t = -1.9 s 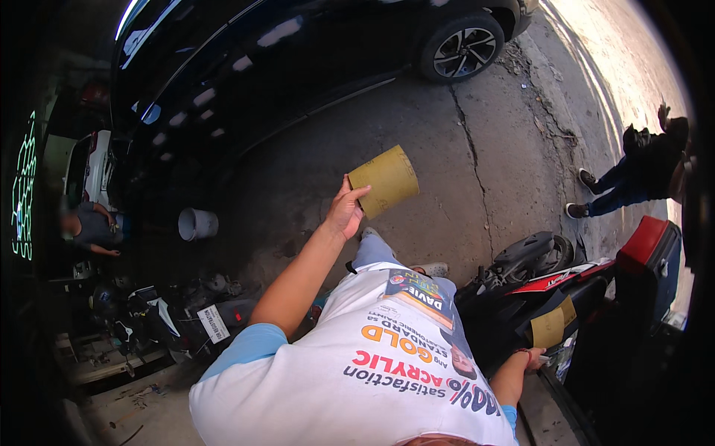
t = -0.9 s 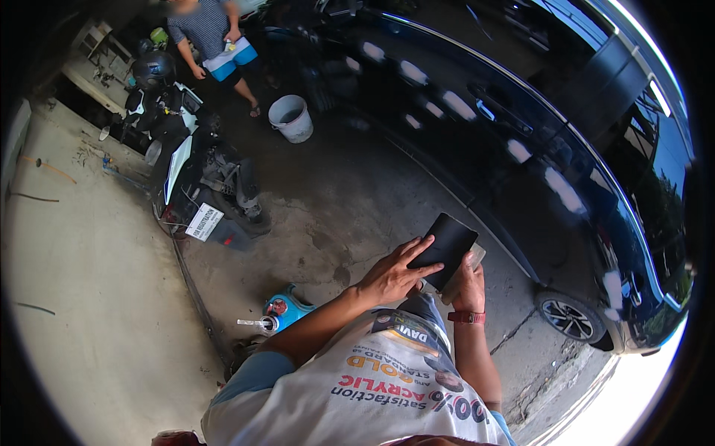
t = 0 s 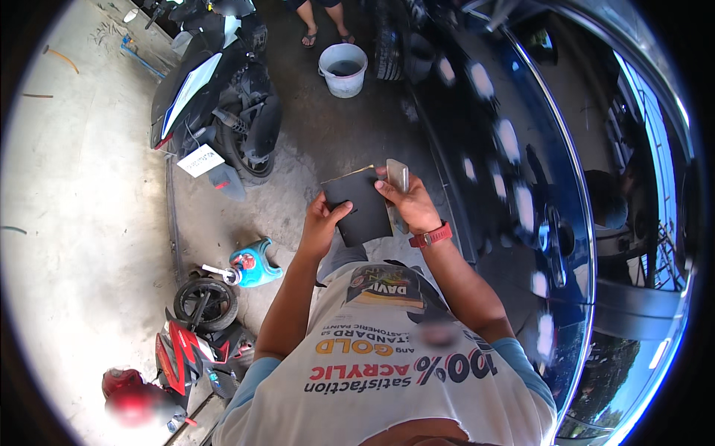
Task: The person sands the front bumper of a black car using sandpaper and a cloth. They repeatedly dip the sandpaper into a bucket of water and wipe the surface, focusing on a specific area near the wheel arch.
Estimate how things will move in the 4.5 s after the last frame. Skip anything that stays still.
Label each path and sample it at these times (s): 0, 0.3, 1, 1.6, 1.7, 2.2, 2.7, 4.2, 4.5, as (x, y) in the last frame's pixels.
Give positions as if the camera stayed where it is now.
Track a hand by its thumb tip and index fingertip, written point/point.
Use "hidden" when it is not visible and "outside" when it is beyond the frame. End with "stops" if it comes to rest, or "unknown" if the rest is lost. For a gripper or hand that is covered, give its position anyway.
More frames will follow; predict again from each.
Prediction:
yellow-backed black sandpaper: (357, 207) (320, 155) (285, 87) (295, 6) outside outside outside outside outside
gray sanding block: (398, 185) (356, 126) (309, 57) outside outside outside outside outside outside
left hand: (351, 205)/(347, 189) (313, 153)/(313, 144) (270, 82)/(275, 83) (283, 7)/(284, 18) outside/(293, 8) outside outside outside outside
right hand: (376, 186)/(378, 176) (338, 130)/(339, 125) (296, 67)/(298, 63) outside outside outside outside outside outside

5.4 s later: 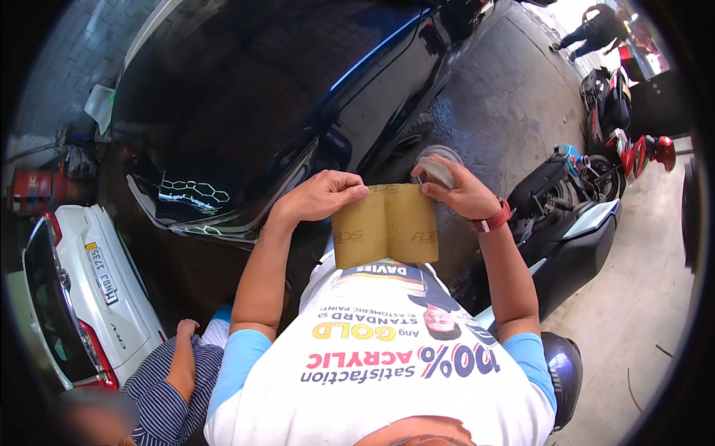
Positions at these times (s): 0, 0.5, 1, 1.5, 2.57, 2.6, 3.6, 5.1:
yellow-backed black sandpaper: (384, 224) (338, 168) (406, 172) (393, 186) (376, 180) (373, 175) (361, 189) (472, 158)
gray sanding block: (436, 173) (495, 200) (452, 184) (433, 185) hidden hidden hidden hidden
left hand: (368, 192)/(358, 204) (313, 160)/(318, 161) (385, 180)/(383, 168) (371, 184)/(374, 178) (382, 186)/(374, 153) (383, 184)/(372, 149) (372, 197)/(346, 164) (417, 88)/(392, 49)
right hand: (423, 191)/(417, 178) (490, 182)/(492, 170) (435, 178)/(438, 170) (412, 201)/(433, 162) (387, 191)/(386, 169) (386, 187)/(384, 166) (375, 195)/(363, 183) (480, 162)/(468, 160)

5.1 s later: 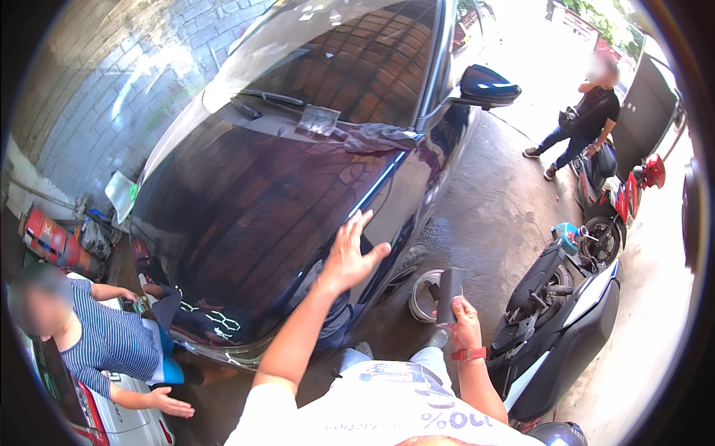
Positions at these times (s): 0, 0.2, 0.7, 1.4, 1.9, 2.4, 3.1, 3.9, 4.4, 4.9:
yellow-backed black sandpaper: (449, 295) (490, 293) (523, 280) (451, 309) (436, 302) (432, 315) (454, 259) (463, 262) (439, 225) (434, 198)
blue-gray cloth: (378, 138) (378, 138) (377, 138) (430, 295) (429, 301) (429, 296) (442, 189) (407, 150) (419, 153) (413, 149)
left hand: (389, 249)/(366, 212) (404, 174)/(388, 137) (377, 146)/(361, 133) (438, 299)/(432, 295) (421, 307)/(424, 298) (428, 302)/(425, 304) (451, 194)/(439, 186) (397, 171)/(408, 146) (421, 168)/(417, 151) (411, 151)/(413, 140)
right hand: (456, 298)/(446, 297) (498, 292)/(488, 292) (522, 286)/(515, 284) (451, 310)/(448, 319) (431, 311)/(438, 307) (431, 307)/(429, 314) (459, 259)/(454, 259) (459, 263)/(461, 259) (429, 228)/(435, 225) (424, 199)/(433, 198)

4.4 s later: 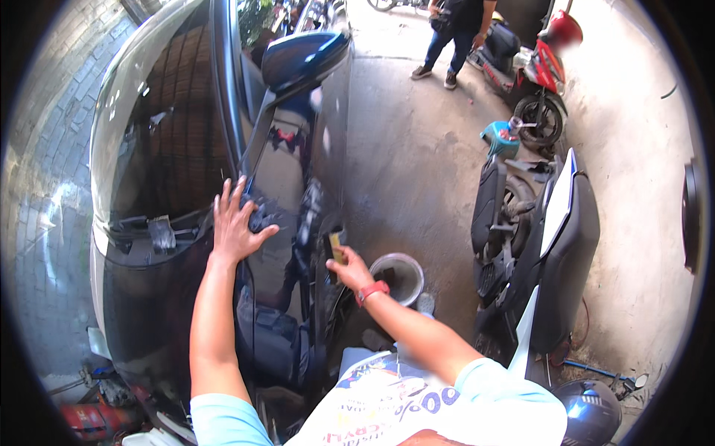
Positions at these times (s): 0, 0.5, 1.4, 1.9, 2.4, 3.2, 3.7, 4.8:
yellow-backed black sandpaper: (336, 249) (316, 221) (304, 243) (315, 215) (314, 222) (321, 198) (313, 196) (305, 216)
blue-gray cloth: (252, 215) (249, 208) (248, 210) (248, 207) (248, 208) (249, 207) (248, 210) (244, 192)
left hand: (270, 223)/(254, 209) (252, 206)/(247, 194) (255, 208)/(247, 197) (257, 206)/(249, 194) (256, 206)/(249, 195) (256, 205)/(250, 193) (259, 218)/(253, 198) (250, 191)/(247, 182)
right hand: (326, 261)/(334, 248) (305, 233)/(317, 220) (295, 261)/(304, 242) (303, 228)/(316, 216) (302, 237)/(312, 226) (310, 212)/(319, 199) (300, 206)/(312, 196) (297, 233)/(306, 217)

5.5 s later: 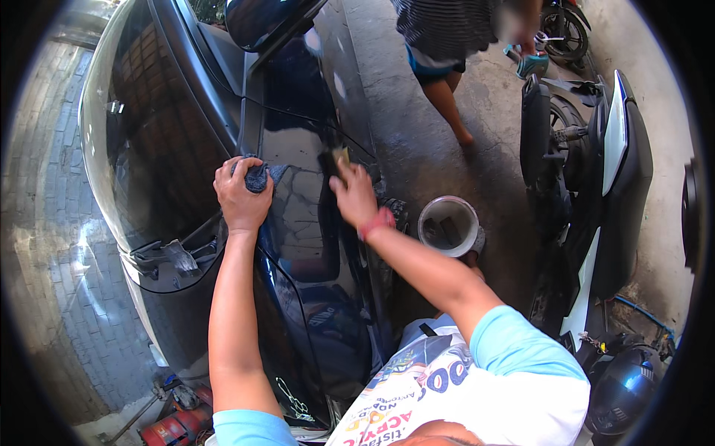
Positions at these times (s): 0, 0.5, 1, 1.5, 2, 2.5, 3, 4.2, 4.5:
yellow-backed black sandpaper: (341, 162) (348, 179) (352, 149) (346, 149) (340, 193) (338, 225) (343, 207) (346, 191) (339, 211)
blue-gray cloth: (259, 177) (255, 180) (258, 174) (263, 165) (260, 218) (258, 197) stops
left hand: (265, 173)/(257, 161) (260, 174)/(252, 165) (263, 169)/(256, 159) (270, 158)/(266, 153) (270, 210)/(253, 205) (264, 191)/(252, 190) (266, 187)/(254, 185) stops
right hand: (335, 184)/(342, 163) (343, 188)/(350, 171) (347, 158)/(353, 145) (339, 167)/(348, 143) (332, 217)/(341, 191) (336, 242)/(340, 214) (340, 225)/(347, 198) (340, 216)/(347, 190) (337, 238)/(343, 209)

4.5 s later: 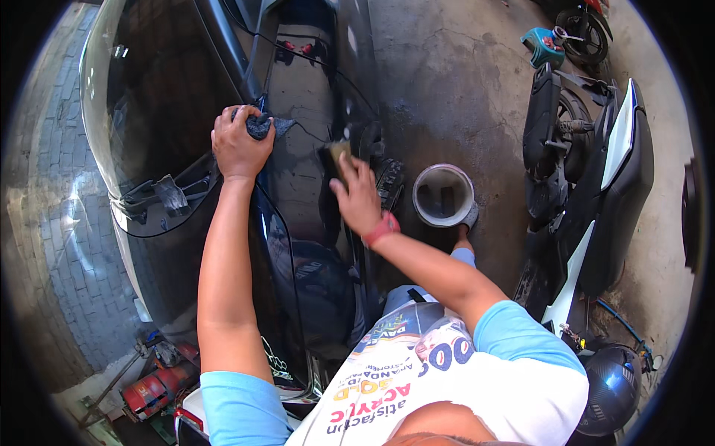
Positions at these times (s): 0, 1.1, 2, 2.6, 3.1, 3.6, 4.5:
yellow-backed black sandpaper: (340, 156) (337, 113) (352, 119) (360, 99) (344, 112) (331, 156) (359, 120)
left hand: (268, 121)/(255, 115) (265, 119)/(252, 117) (264, 122)/(253, 118) (295, 126)/(262, 114) (265, 120)/(257, 119) (265, 117)/(257, 116) (267, 112)/(257, 112)
right hand: (334, 182)/(344, 155) (332, 128)/(342, 107) (342, 139)/(351, 121) (347, 109)/(357, 97) (332, 134)/(346, 112) (324, 185)/(335, 154) (348, 139)/(358, 123)

